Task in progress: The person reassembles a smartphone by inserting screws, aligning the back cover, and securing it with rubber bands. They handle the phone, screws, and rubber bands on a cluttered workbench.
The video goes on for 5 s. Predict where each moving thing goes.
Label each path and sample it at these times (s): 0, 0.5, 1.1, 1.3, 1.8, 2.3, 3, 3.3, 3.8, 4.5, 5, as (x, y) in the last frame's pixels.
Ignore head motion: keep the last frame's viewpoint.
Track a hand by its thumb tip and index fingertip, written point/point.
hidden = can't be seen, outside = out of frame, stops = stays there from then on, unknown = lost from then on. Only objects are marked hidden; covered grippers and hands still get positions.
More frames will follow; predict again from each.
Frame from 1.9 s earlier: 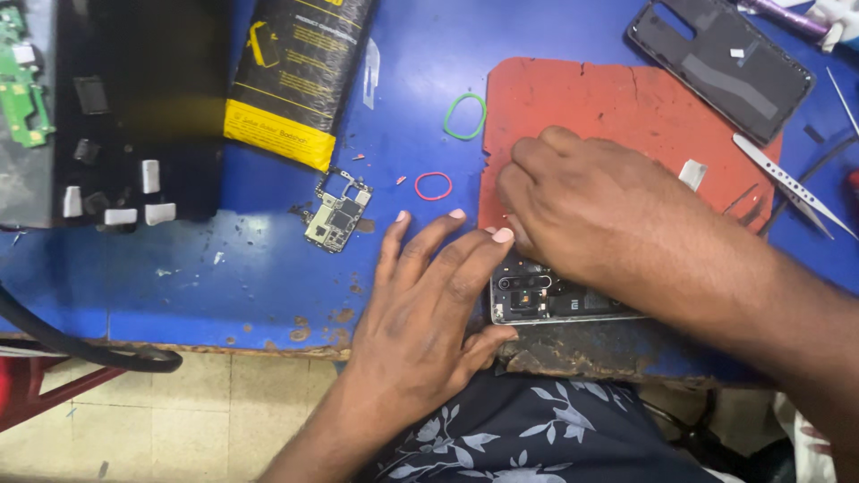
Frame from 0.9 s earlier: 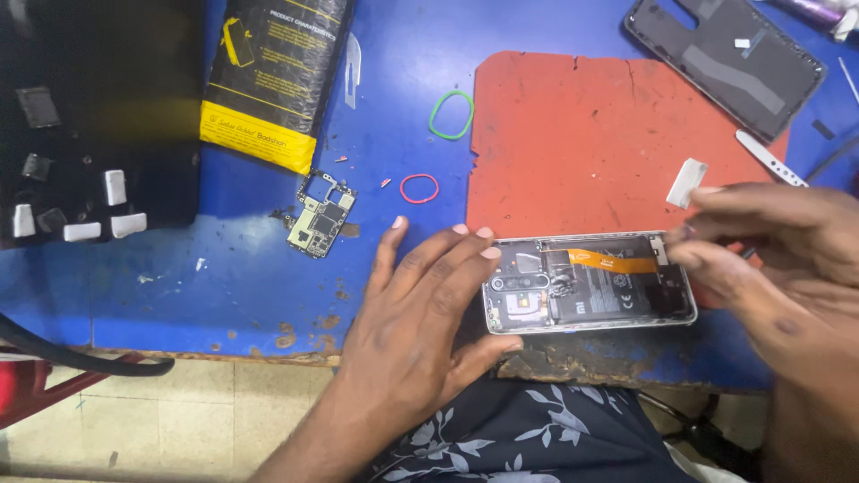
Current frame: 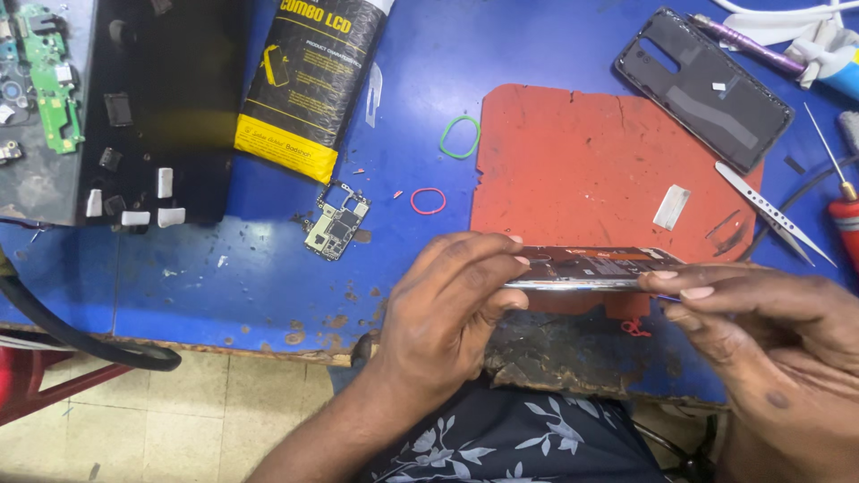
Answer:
smartphone body: (593, 267) (603, 264) (603, 255) (600, 256) (586, 258) (574, 259) (568, 258) (569, 257) (564, 257) (563, 256) (571, 257)
left hand: (532, 298)/(517, 260) (532, 297)/(522, 266) (534, 297)/(525, 265) (534, 297)/(525, 265) (532, 291)/(524, 260) (518, 285)/(526, 251) (503, 283)/(526, 249) (503, 281)/(525, 251) (505, 283)/(528, 250) (503, 283)/(528, 250) (501, 294)/(541, 260)
right hand: (690, 309)/(692, 296) (659, 319)/(667, 298) (582, 302)/(585, 281) (592, 297)/(595, 271) (593, 284)/(599, 267) (591, 278)/(596, 260) (598, 272)/(599, 253) (598, 270)/(599, 251) (582, 278)/(586, 257) (583, 282)/(584, 263) (608, 275)/(606, 241)

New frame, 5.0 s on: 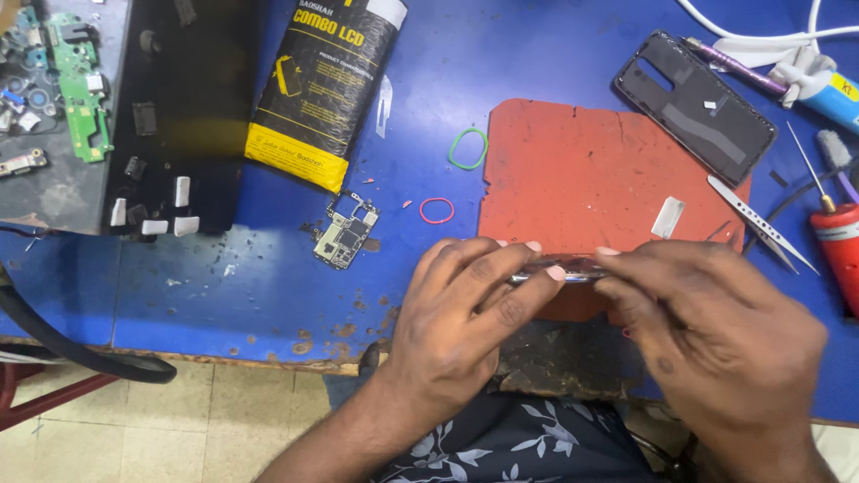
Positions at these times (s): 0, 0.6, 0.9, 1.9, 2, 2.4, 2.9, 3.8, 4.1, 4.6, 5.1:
smartphone body: (580, 267) (573, 266) (566, 267) (556, 269) (555, 268) (551, 268) (562, 268) (552, 270) (553, 270) (583, 280) (586, 277)
left hand: (511, 302)/(552, 269) (504, 298)/(543, 260) (500, 287)/(532, 252) (497, 289)/(525, 254) (494, 289)/(526, 253) (495, 289)/(527, 253) (493, 290)/(529, 252) (501, 288)/(528, 253) (496, 289)/(530, 254) (521, 304)/(533, 261) (530, 329)/(532, 240)
right hand: (615, 284)/(615, 251) (592, 292)/(590, 270) (596, 296)/(586, 272) (586, 285)/(584, 269) (591, 294)/(586, 274) (587, 297)/(570, 274) (602, 289)/(598, 269) (588, 305)/(566, 278) (594, 306)/(578, 277) (620, 296)/(634, 276) (589, 323)/(599, 316)

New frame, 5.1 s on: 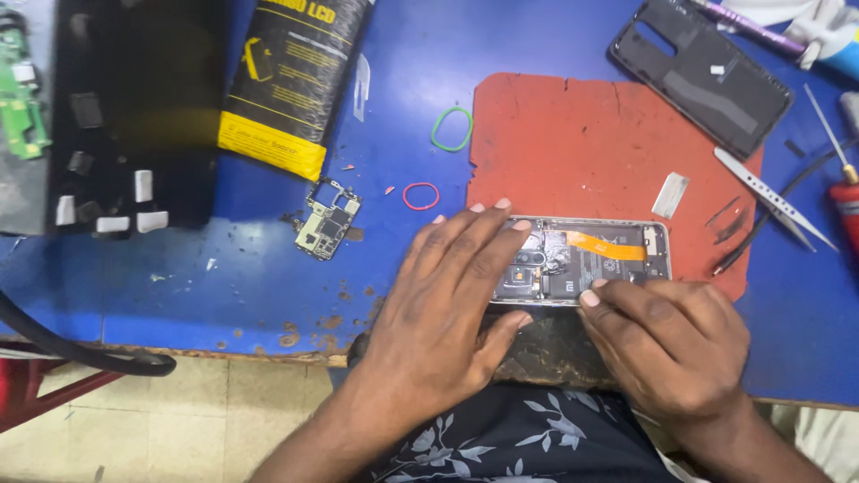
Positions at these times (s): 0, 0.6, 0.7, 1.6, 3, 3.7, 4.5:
left hand: (520, 318)/(517, 226) (514, 311)/(523, 222) (515, 312)/(523, 222) (520, 307)/(530, 226) (530, 304)/(537, 220) (530, 308)/(537, 218) (517, 314)/(539, 224)
right hand: (586, 309)/(595, 302) (582, 314)/(595, 301) (583, 312)/(594, 301) (580, 317)/(592, 298) (763, 268)/(765, 262) (756, 217)/(738, 210) (754, 228)/(767, 219)

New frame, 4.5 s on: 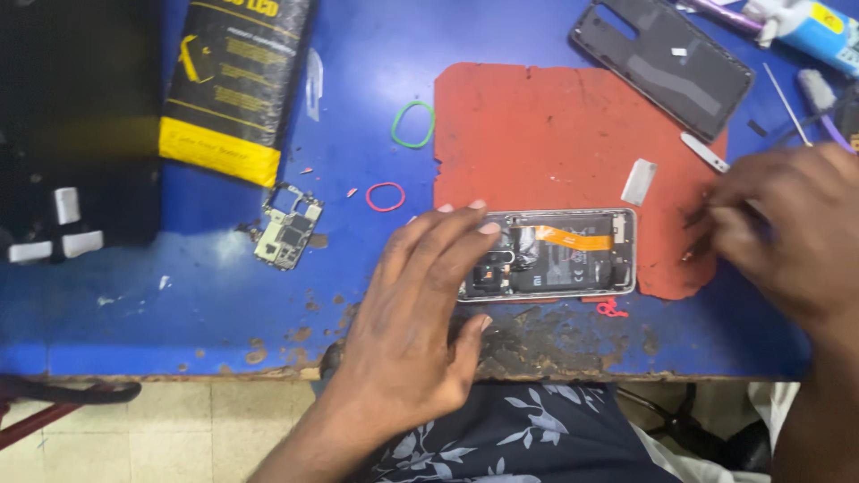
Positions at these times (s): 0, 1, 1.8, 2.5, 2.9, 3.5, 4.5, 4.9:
thin phone side button: hidden (510, 333) (512, 325) (510, 308) (504, 306) (506, 303) hidden hidden
left hand: (478, 320)/(487, 227) (496, 342)/(490, 328) (489, 336)/(483, 322) (454, 320)/(452, 286) (460, 308)/(452, 253) (481, 309)/(471, 239) (492, 300)/(467, 227) (493, 297)/(467, 222)
right hand: (719, 209)/(730, 199) (525, 336)/(543, 309) (541, 327)/(548, 307) (536, 308)/(544, 296) (531, 310)/(531, 293) (531, 309)/(530, 288) (537, 331)/(524, 302) (576, 325)/(560, 296)

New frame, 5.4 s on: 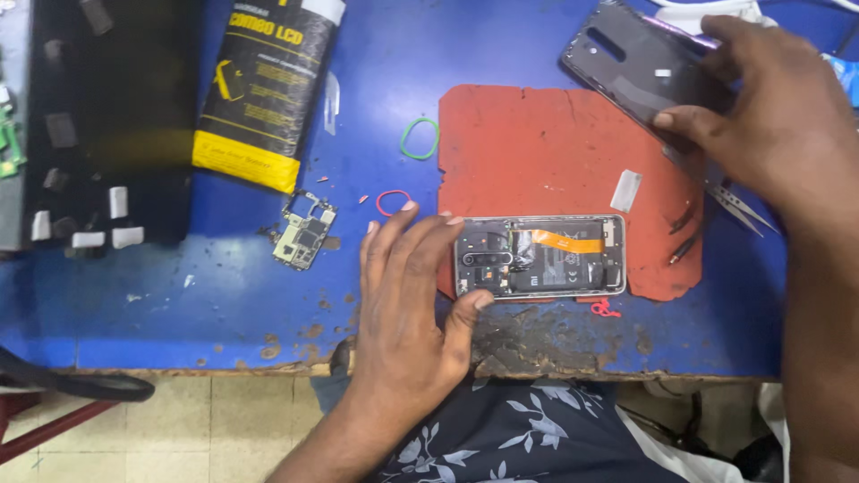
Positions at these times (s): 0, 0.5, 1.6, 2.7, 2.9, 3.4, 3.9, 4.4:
smartphone body: (540, 258) (530, 251) (531, 261) (550, 249) (529, 295) (488, 343) (483, 341) (480, 337)
phone back cover: (646, 74) (752, 95) (534, 256) (547, 239) hidden hidden hidden hidden
left hand: (488, 292)/(452, 223) (449, 282)/(427, 226) (462, 299)/(458, 221) (497, 261)/(493, 232) (497, 326)/(490, 246) (341, 311)/(463, 269) (338, 319)/(454, 247) (331, 317)/(464, 237)
right hand: (676, 121)/(717, 37) (814, 113)/(719, 104) (569, 307)/(526, 273) (597, 264)/(572, 224) (561, 320)/(545, 281) (516, 354)/(492, 313) (515, 352)/(492, 312) (515, 347)/(491, 313)

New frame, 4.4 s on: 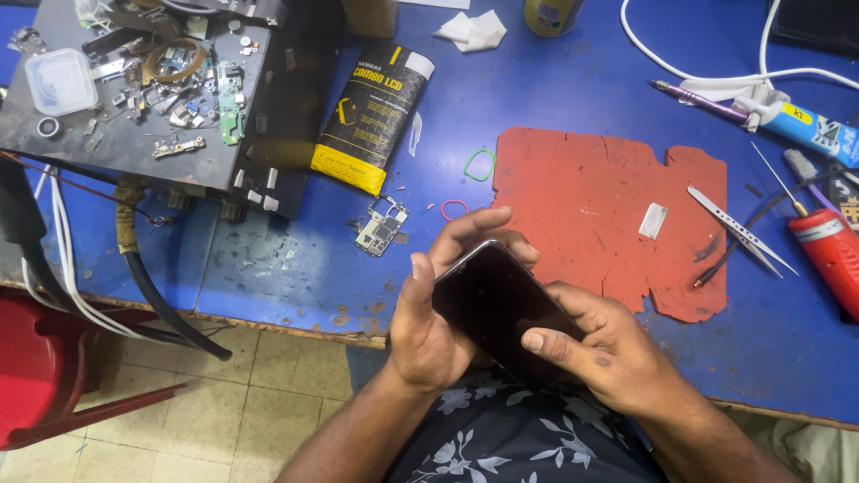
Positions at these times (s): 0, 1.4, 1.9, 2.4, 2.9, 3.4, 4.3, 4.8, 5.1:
smartphone body: (507, 313) (502, 314) (490, 314) (412, 335) (407, 351) (452, 338) (462, 309) (533, 306) (499, 304)
green rubber band: (479, 165) (479, 165) (479, 165) (479, 165) (456, 192) (530, 251) (600, 267) (563, 301) (550, 287)
left hand: (407, 255)/(502, 221) (387, 259)/(509, 226) (474, 280)/(484, 231) (399, 312)/(415, 272) (413, 320)/(431, 279) (473, 331)/(492, 293) (479, 313)/(503, 268) (515, 328)/(542, 278) (506, 332)/(526, 287)
right hand: (535, 335)/(514, 314) (533, 339)/(511, 308) (522, 336)/(502, 313) (492, 300)/(491, 294) (469, 195)/(471, 186) (543, 273)/(506, 247) (707, 235)/(709, 280) (568, 359)/(536, 259) (596, 295)/(639, 259)

